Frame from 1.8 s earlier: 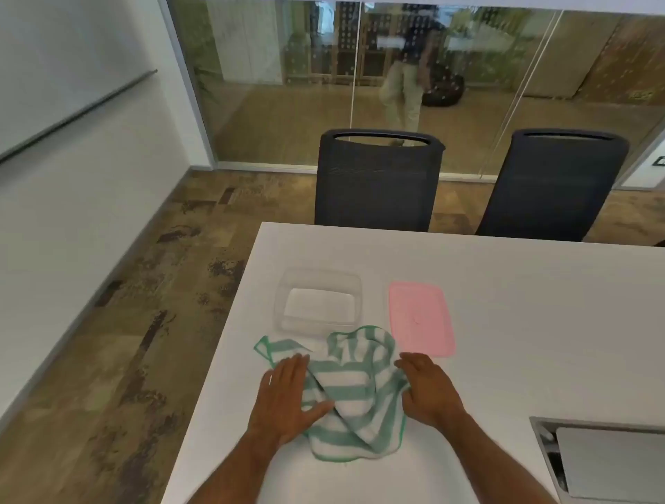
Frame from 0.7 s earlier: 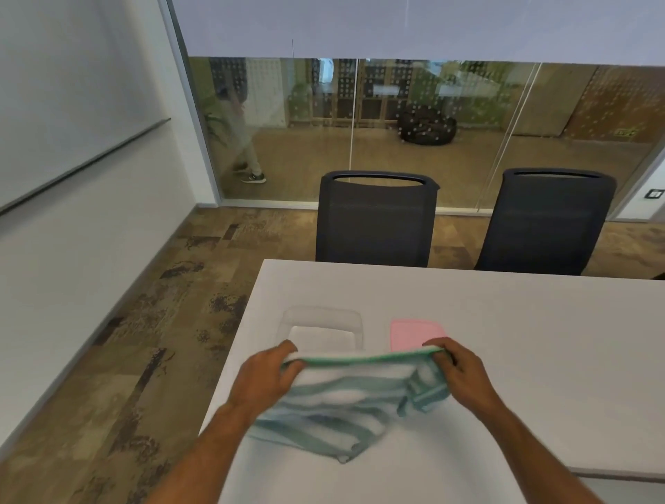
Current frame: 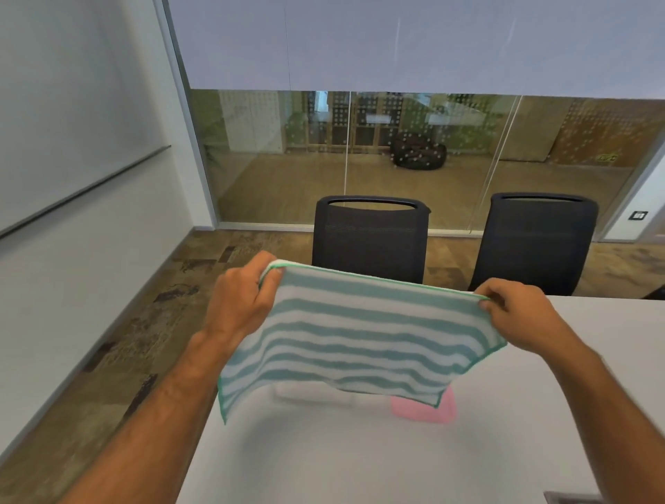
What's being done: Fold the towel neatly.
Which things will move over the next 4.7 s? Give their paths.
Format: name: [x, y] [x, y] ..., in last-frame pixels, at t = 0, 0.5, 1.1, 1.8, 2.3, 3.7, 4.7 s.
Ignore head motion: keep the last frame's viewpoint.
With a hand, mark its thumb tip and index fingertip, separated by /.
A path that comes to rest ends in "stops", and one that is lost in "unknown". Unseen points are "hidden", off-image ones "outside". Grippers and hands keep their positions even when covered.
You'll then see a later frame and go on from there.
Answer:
green and white striped towel: [364, 335] [373, 324] [369, 304] [342, 331] [382, 317] [370, 298] [365, 311]
left hand: [278, 265]/[279, 269] [281, 256]/[293, 256] [328, 260]/[337, 222] [349, 243]/[334, 243] [325, 288]/[320, 272] [299, 229]/[305, 242] [328, 271]/[329, 260]
right hand: [481, 301]/[474, 302] [465, 257]/[467, 256] [429, 266]/[409, 248] [367, 279]/[367, 271] [407, 255]/[405, 253] [443, 260]/[429, 240] [439, 265]/[428, 264]

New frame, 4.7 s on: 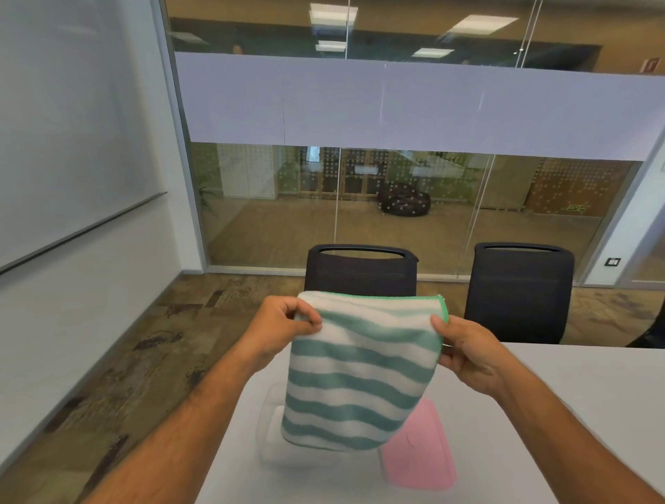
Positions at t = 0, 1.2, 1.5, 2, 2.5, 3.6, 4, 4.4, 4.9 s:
green and white striped towel: [359, 369] [362, 390] [361, 391] [352, 383] [356, 383] [352, 378] [353, 420] [363, 413] [345, 414]
left hand: [322, 327]/[322, 316] [311, 360]/[292, 304] [306, 343]/[282, 306] [300, 335]/[301, 321] [304, 345]/[302, 326] [322, 307]/[332, 308] [372, 352]/[375, 327] [314, 389]/[308, 368] [327, 375]/[312, 363]
right hand: [429, 321]/[418, 320] [414, 366]/[410, 339] [417, 361]/[418, 341] [421, 357]/[416, 344] [417, 356]/[412, 343] [417, 366]/[417, 360] [351, 376]/[360, 332] [375, 366]/[382, 334] [383, 368]/[387, 361]

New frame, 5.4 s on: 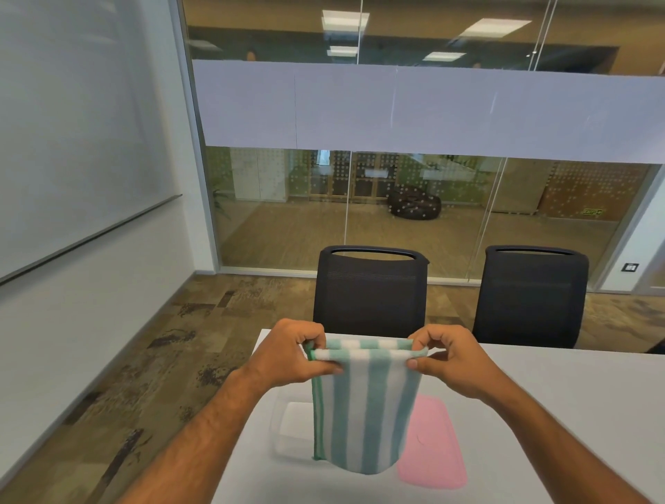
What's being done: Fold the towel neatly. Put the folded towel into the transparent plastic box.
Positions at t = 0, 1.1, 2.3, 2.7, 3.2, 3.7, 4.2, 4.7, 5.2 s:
green and white striped towel: [365, 405] [360, 384] [373, 377] [373, 374] [376, 367] [366, 360] [329, 390] [316, 413] [318, 426]
left hand: [342, 365]/[324, 356] [321, 295]/[309, 291] [327, 352]/[344, 345] [321, 351]/[344, 350] [338, 353]/[347, 350] [338, 365]/[337, 324] [297, 395]/[311, 355] [293, 411]/[305, 381] [292, 415]/[300, 398]
right hand: [406, 362]/[413, 358] [389, 380]/[371, 355] [411, 357]/[399, 347] [415, 355]/[404, 355] [406, 360]/[410, 352] [394, 378]/[390, 343] [357, 400]/[350, 370] [344, 415]/[335, 390] [340, 415]/[336, 405]

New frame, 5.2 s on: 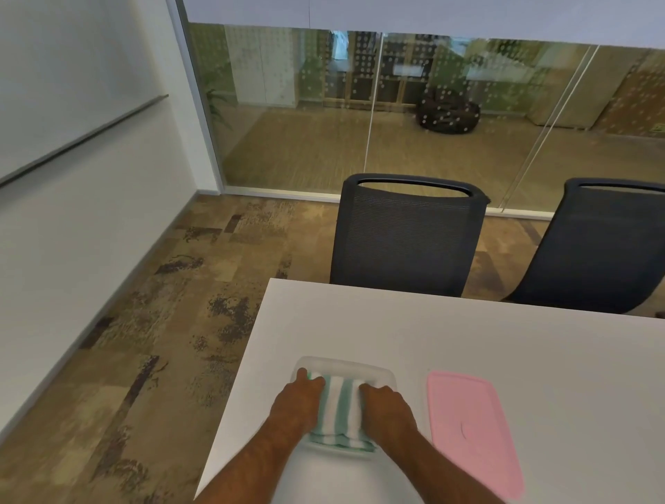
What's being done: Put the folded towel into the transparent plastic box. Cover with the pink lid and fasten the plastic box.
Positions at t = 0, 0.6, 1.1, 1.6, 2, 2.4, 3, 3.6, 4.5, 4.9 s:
green and white striped towel: [341, 413] [347, 414] [340, 416] [340, 416] [340, 416] [340, 416] [340, 416] [344, 418] [389, 443] [388, 442]
transparent plastic box: [341, 408] [341, 408] [341, 408] [341, 408] [341, 408] [341, 408] [341, 408] [344, 420] [387, 444] [386, 443]
pink plastic lid: [471, 430] [471, 430] [466, 434] [467, 408] [450, 363] [397, 371] [348, 392] [345, 407] [388, 431] [387, 430]
left hand: [309, 408]/[318, 382] [356, 392]/[364, 366] [468, 457]/[425, 406] [473, 425]/[439, 394] [408, 342]/[419, 357] [360, 362]/[363, 355] [300, 381]/[301, 365] [300, 397]/[297, 391] [349, 422]/[333, 410] [350, 426]/[333, 415]
right hand: [371, 415]/[364, 396] [453, 376]/[453, 370] [508, 432]/[509, 458] [508, 426]/[517, 416] [495, 396]/[490, 397] [430, 423]/[420, 406] [387, 416]/[405, 394] [389, 427]/[399, 403] [440, 454]/[442, 424] [441, 455]/[444, 424]

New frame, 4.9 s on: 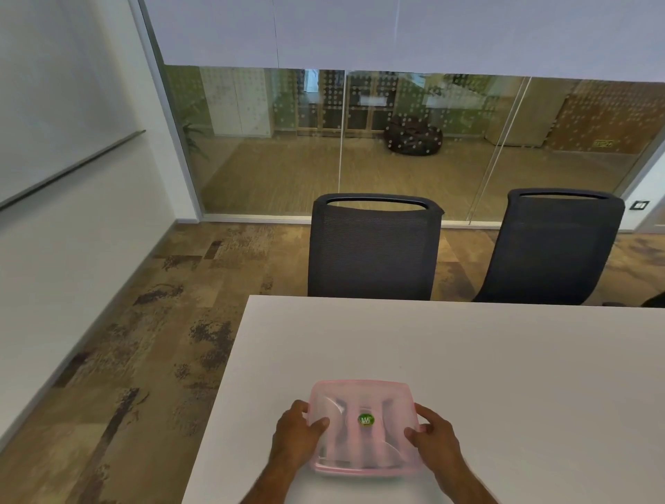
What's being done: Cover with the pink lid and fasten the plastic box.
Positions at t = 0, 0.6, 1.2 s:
left hand: [326, 419]/[311, 412] [324, 393]/[311, 396] [319, 383]/[313, 395]

